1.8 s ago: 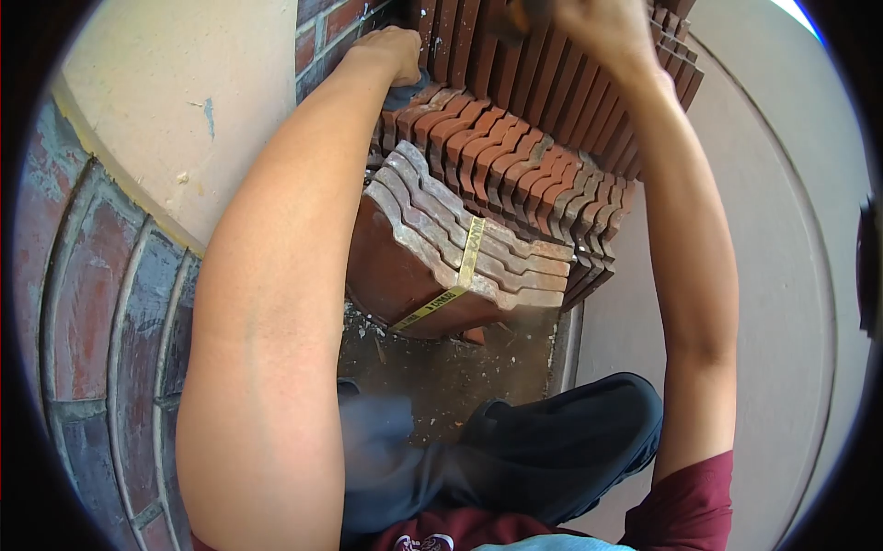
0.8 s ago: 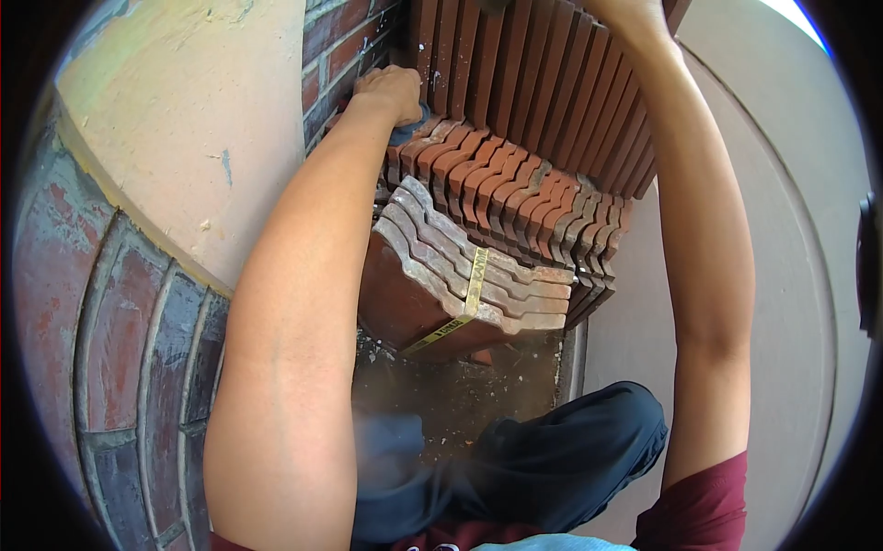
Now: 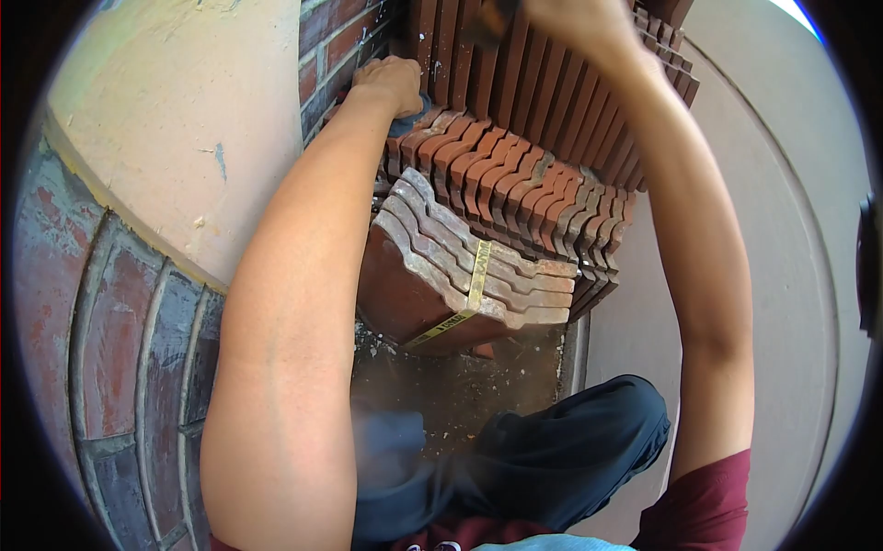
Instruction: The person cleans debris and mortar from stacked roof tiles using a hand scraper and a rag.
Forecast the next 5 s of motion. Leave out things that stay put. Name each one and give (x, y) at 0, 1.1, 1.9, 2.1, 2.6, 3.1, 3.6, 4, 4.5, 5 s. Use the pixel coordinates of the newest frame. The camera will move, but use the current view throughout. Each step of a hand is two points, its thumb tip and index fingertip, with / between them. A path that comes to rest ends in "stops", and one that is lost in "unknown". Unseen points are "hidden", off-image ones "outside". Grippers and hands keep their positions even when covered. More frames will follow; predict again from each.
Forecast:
hand scraper with dark grey and blue handle: (498, 14) hidden (492, 69) (496, 77) (510, 91) (605, 99) (627, 93) (598, 101) (547, 63) (533, 71)
blue-grey rag with red stripe: (411, 118) (409, 118) (406, 119) (406, 120) (405, 116) (467, 48) (482, 25) (468, 88) (453, 64) (451, 72)
left hand: (404, 98)/(404, 82) (415, 101)/(401, 81) (410, 102)/(403, 83) (409, 101)/(401, 84) (405, 100)/(402, 87) (471, 42)/(468, 34) outside (486, 118)/(488, 112) (456, 26)/(442, 17) (454, 27)/(448, 15)
right hand: outside outside (499, 47)/(524, 14) (503, 57)/(528, 25) (516, 81)/(539, 55) (623, 94)/(654, 80) (648, 87)/(685, 81) (617, 95)/(647, 79) (566, 34)/(604, 16) (545, 54)/(576, 33)

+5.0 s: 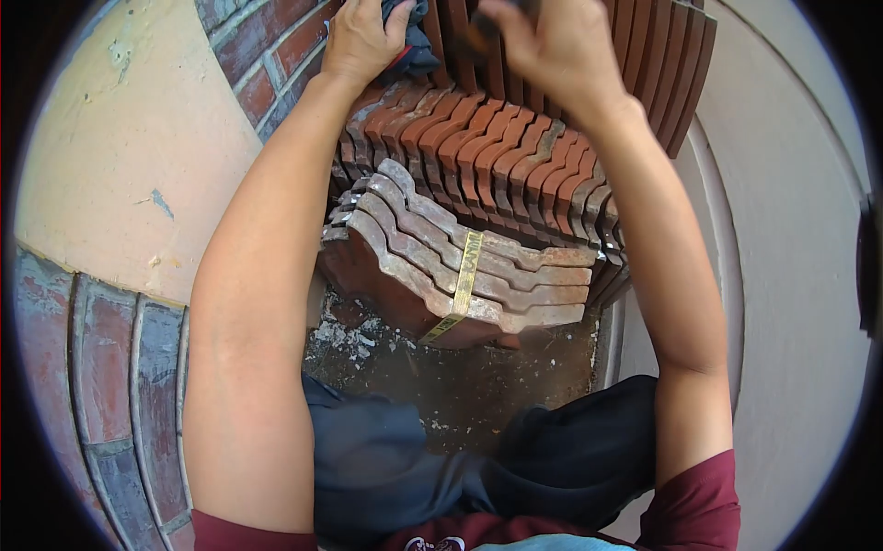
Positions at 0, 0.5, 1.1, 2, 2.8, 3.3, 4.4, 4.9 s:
hand scraper with dark grey and blue handle: (486, 23) (457, 20) (469, 25) hidden hidden hidden hidden (636, 108)
blue-grey rag with red stripe: (413, 47) (399, 55) (393, 55) (389, 59) (387, 61) (390, 63) (446, 61) (449, 75)
left hand: outside (405, 3)/outside (405, 5)/outside (406, 9)/outside (405, 10)/outside (407, 11)/outside (453, 23)/(437, 15) (451, 24)/(433, 15)
right hand: (498, 1)/outside outside outside outside outside (430, 17)/outside (676, 31)/(705, 26) (665, 32)/(700, 23)

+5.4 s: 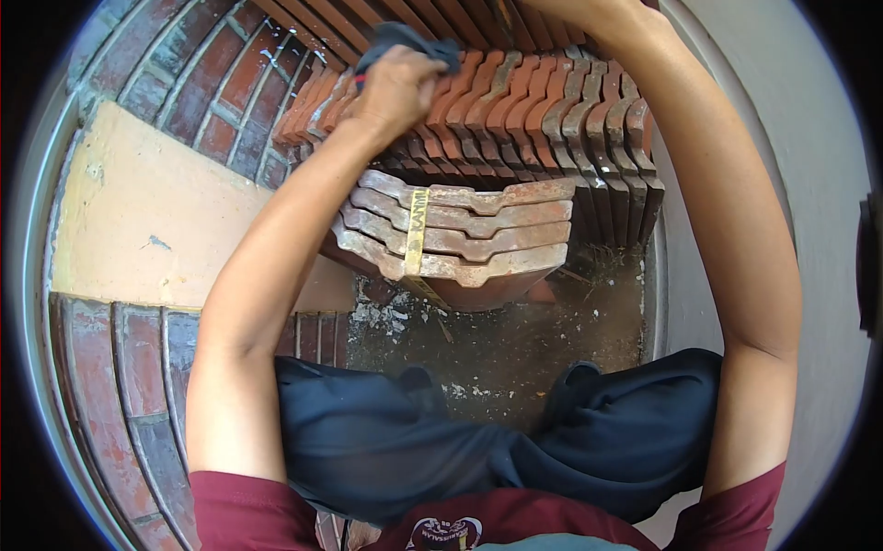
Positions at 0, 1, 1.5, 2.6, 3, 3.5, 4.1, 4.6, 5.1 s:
hand scraper with dark grey and blue handle: (504, 14) outside outside (275, 2) (300, 8) hidden hidden hidden outside
blue-grey rag with red stripe: (406, 45) (402, 36) (378, 31) (391, 62) (390, 63) (373, 35) (341, 29) (345, 29) (390, 70)
left hand: (434, 76)/(439, 64) outside (414, 47)/(409, 3) (425, 88)/(431, 73) (423, 89)/(428, 70) (357, 28)/outside (409, 29)/outside (403, 29)/outside (426, 99)/(431, 63)

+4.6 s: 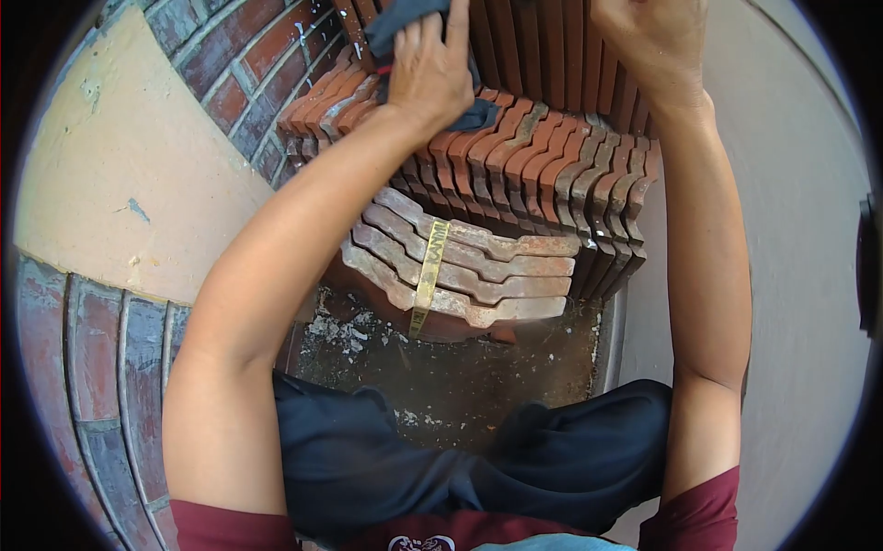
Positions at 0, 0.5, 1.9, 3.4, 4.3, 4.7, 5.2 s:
hand scraper with dark grey and blue handle: hidden outside hidden hidden outside outside (572, 13)
blue-grey rag with red stripe: (408, 33) (427, 89) (412, 85) (414, 78) (366, 71) (386, 42) (365, 26)
left hand: (461, 54)/outside (455, 129)/(469, 94) (465, 92)/(461, 67) (470, 100)/(471, 70) (422, 76)/(422, 68) (389, 12)/(374, 6) outside

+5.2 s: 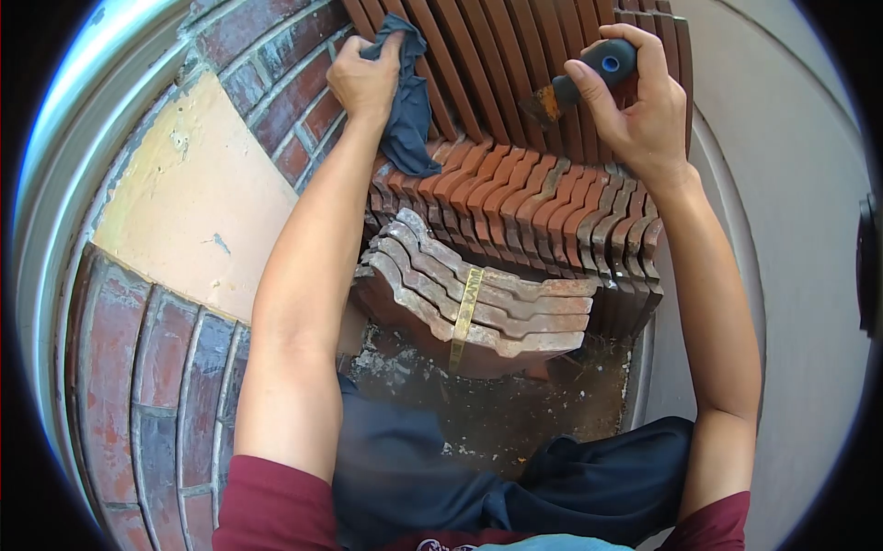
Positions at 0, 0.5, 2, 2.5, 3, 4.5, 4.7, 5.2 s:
hand scraper with dark grey and blue handle: (566, 91) (553, 99) (528, 160) (584, 169) hidden (544, 226) (551, 222) (526, 222)
blue-grey rag with red stripe: (407, 96) (428, 135) (391, 149) (440, 161) hidden (400, 181) (408, 175) (403, 166)
left hand: (404, 37)/(377, 59) (436, 150)/(425, 133) (469, 155)/(466, 138) (462, 164)/(446, 143) unknown
right hand: (573, 65)/(604, 31) (556, 71)/(587, 31) (566, 155)/(550, 127) (604, 194)/(609, 174) unknown

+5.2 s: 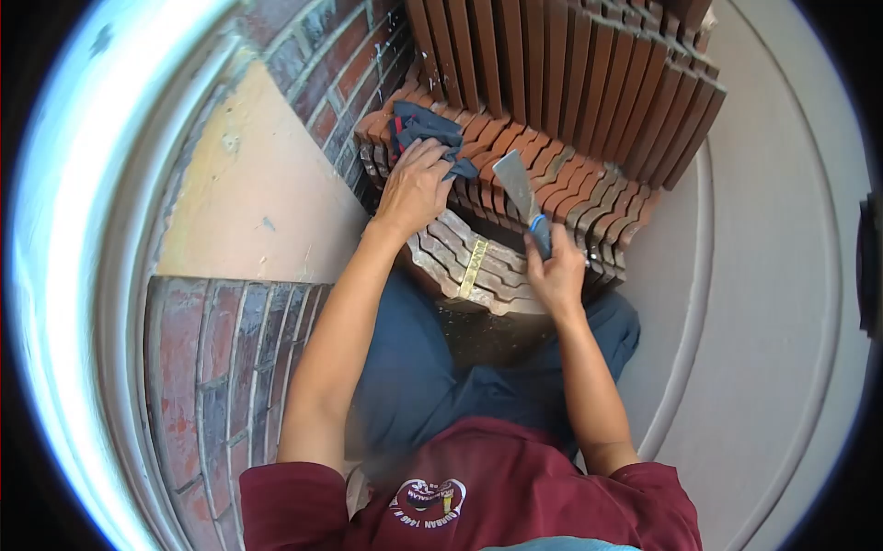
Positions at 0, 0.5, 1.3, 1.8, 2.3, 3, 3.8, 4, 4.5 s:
hand scraper with dark grey and blue handle: (531, 209) (521, 218) (477, 156) (468, 142) (468, 132) (457, 66) (410, 56) (407, 47) (395, 71)
blue-grey rag with red stripe: (428, 134) (430, 118) (417, 110) (419, 106) (423, 111) (423, 108) (424, 107) (428, 111) (432, 115)
left hand: (449, 174)/(449, 155) (469, 139)/(450, 102) (442, 120)/(423, 97) (445, 117)/(422, 95) (442, 118)/(423, 95) (437, 124)/(424, 97) stops
right hand: (530, 239)/(543, 236) (526, 247)/(537, 240) (477, 187)/(481, 174) (466, 168)/(472, 152) (470, 158)/(476, 139) (482, 68)/(491, 49) (420, 29)/(414, 15) (416, 24)/(414, 17) (397, 43)/(397, 37)

